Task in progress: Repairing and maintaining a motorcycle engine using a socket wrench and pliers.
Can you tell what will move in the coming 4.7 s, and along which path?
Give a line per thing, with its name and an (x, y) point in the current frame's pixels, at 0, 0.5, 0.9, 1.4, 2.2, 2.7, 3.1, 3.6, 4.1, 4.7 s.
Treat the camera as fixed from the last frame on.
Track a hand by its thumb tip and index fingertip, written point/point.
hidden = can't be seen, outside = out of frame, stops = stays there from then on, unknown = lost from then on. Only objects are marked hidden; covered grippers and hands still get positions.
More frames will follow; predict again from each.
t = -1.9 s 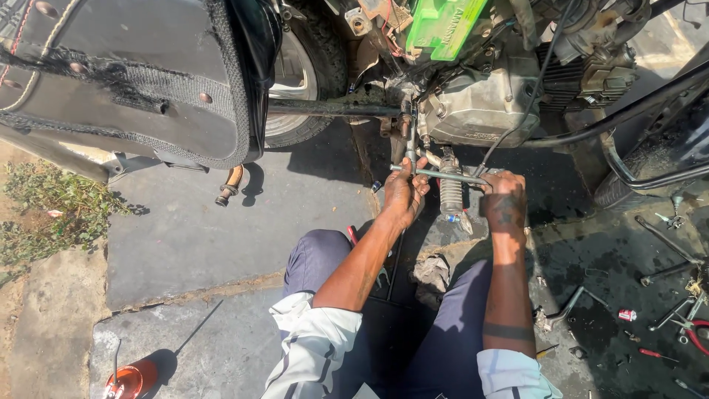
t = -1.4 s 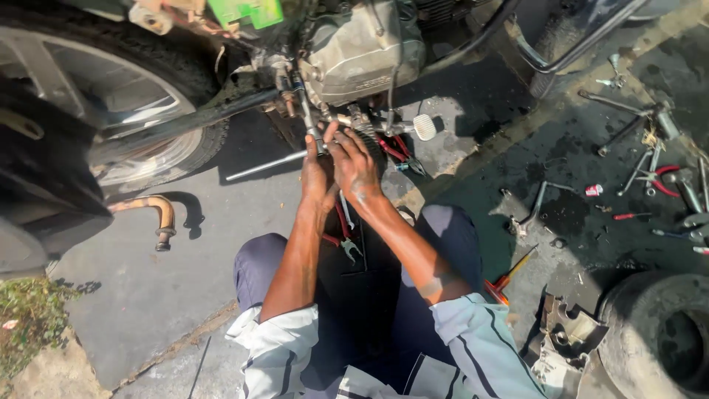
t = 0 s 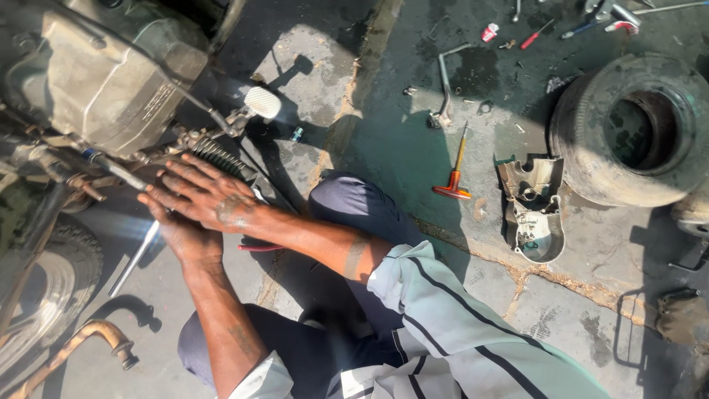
silver T-handle socket wrench: (153, 197) (172, 191) (205, 173) (203, 170) (184, 184) (189, 183) (191, 185) (180, 205) (192, 206) (180, 216)
left hand: (144, 201)/(166, 170) (165, 209)/(154, 200) (195, 189)/(165, 172) (206, 181)/(193, 165) (169, 194)/(166, 196) (168, 197)/(197, 202) (106, 274)/(139, 268) (101, 226)/(119, 231) (134, 230)/(134, 228) (124, 240)/(160, 253)
right hand: (188, 205)/(151, 190) (208, 205)/(185, 186) (215, 180)/(226, 165) (199, 181)/(217, 165) (178, 186)/(196, 185) (174, 182)/(181, 190) (181, 184)/(187, 189) (183, 191)/(182, 205) (216, 196)/(202, 162) (199, 190)/(178, 175)

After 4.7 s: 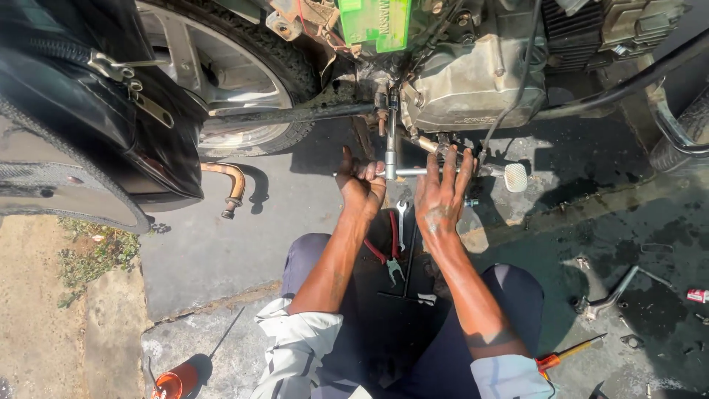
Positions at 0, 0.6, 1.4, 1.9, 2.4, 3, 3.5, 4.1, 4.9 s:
silver T-handle socket wrench: (391, 172) (390, 167) (388, 162) (404, 165) (397, 167) (407, 157) (398, 145) (392, 160) (401, 158)
left hand: (341, 146)/(348, 175) (344, 153)/(360, 167) (358, 151)/(367, 141) (359, 159)/(362, 158) (346, 154)/(357, 155) (392, 151)/(410, 139) (392, 149)/(418, 140) (391, 162)/(404, 155) (389, 159)/(398, 162)
right hand: (425, 173)/(430, 155) (393, 168)/(387, 137) (381, 156)/(395, 125) (409, 138)/(402, 126) (428, 159)/(467, 159) (460, 142)/(478, 134) (404, 166)/(416, 134) (399, 171)/(389, 138) (402, 139)/(394, 135)

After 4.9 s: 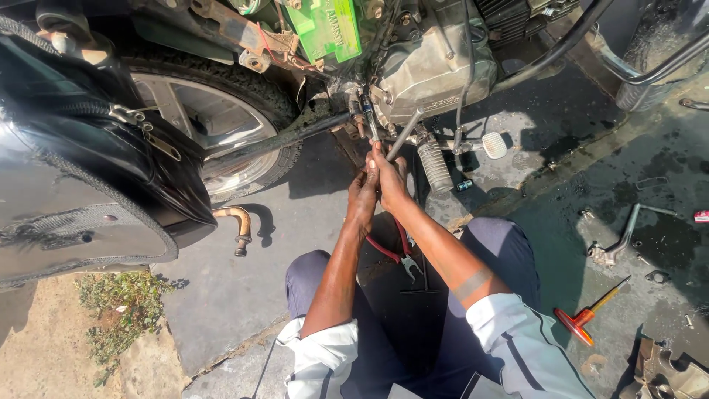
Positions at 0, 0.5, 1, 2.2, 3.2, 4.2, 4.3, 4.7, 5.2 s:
silver T-handle socket wrench: (381, 160) (382, 163) (372, 160) (379, 172) (381, 171) (384, 167) (386, 164) (395, 154) (395, 163)
left hand: (370, 163)/(380, 165) (383, 167)/(381, 175) (380, 164)/(376, 178) (373, 155)/(382, 152) (374, 166)/(396, 162) (316, 172)/(342, 164) (336, 153)/(354, 154) (455, 136)/(425, 128) (383, 166)/(404, 168)
right hand: (377, 142)/(370, 141) (389, 143)/(379, 131) (373, 150)/(383, 134) (443, 125)/(460, 122) (379, 182)/(361, 171) (370, 167)/(383, 135) (371, 163)/(380, 141) (385, 152)/(370, 149) (387, 151)/(396, 132)

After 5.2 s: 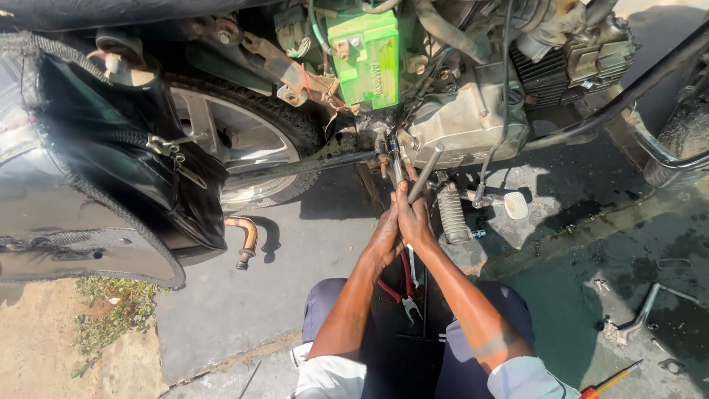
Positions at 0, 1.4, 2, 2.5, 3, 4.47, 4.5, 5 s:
silver T-handle socket wrench: (405, 195) (398, 202) (394, 209) (394, 211) (399, 211) (408, 207) (407, 208) (407, 202)
left hand: (394, 196)/(413, 200) (421, 194)/(385, 185) (389, 188)/(411, 186) (387, 187)/(408, 184) (345, 200)/(355, 206) (365, 200)/(381, 201) (365, 199)/(381, 202) (353, 196)/(364, 216)
right hand: (400, 184)/(410, 166) (420, 208)/(433, 178) (413, 215)/(422, 195) (413, 204)/(403, 186) (383, 208)/(395, 176) (393, 192)/(447, 181) (389, 195)/(448, 180) (400, 205)/(394, 182)

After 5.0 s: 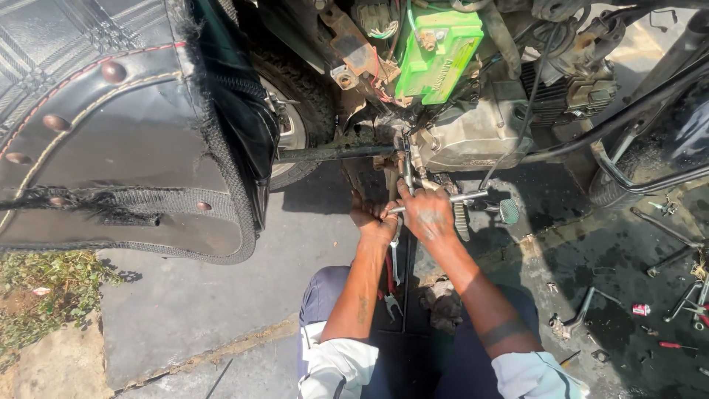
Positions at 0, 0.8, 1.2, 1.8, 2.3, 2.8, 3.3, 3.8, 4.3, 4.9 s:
silver T-handle socket wrench: (411, 201) (404, 207) (403, 203) (397, 204) (399, 203) (414, 196) (421, 193) (414, 206) (421, 203) (411, 203)
left hand: (353, 190)/(364, 211) (352, 189)/(355, 213) (392, 193)/(396, 194) (395, 203)/(395, 189) (339, 193)/(346, 189) (406, 166)/(393, 196) (462, 179)/(438, 174) (409, 195)/(406, 206) (407, 201)/(419, 199) (394, 208)/(409, 209)
right hand: (406, 203)/(402, 180) (393, 218)/(395, 180) (429, 191)/(440, 177) (391, 209)/(387, 191) (388, 222)/(388, 197) (392, 195)/(399, 202) (440, 177)/(414, 178) (442, 178)/(483, 165) (450, 183)/(463, 175) (409, 213)/(410, 206)

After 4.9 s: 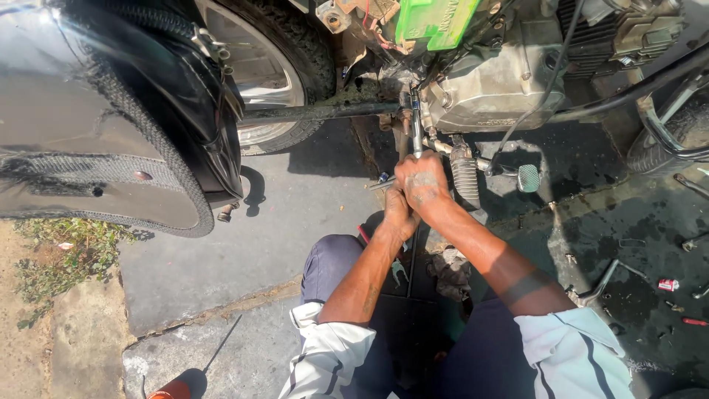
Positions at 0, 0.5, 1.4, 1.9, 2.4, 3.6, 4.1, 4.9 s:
silver T-handle socket wrench: (418, 168) (410, 173) (423, 161) (418, 172) (418, 166) (401, 175) (414, 175) (417, 170)
left hand: (399, 174)/(416, 174) (333, 150)/(341, 173) (418, 158)/(433, 152) (404, 158)/(432, 146) (411, 158)/(414, 137) (339, 160)/(359, 166) (323, 153)/(343, 174) (395, 159)/(385, 161)
right hand: (415, 179)/(415, 171) (390, 175)/(397, 175) (430, 146)/(466, 127) (508, 110)/(513, 109) (413, 166)/(439, 167) (404, 195)/(402, 173) (395, 172)/(410, 145) (432, 150)/(404, 144)

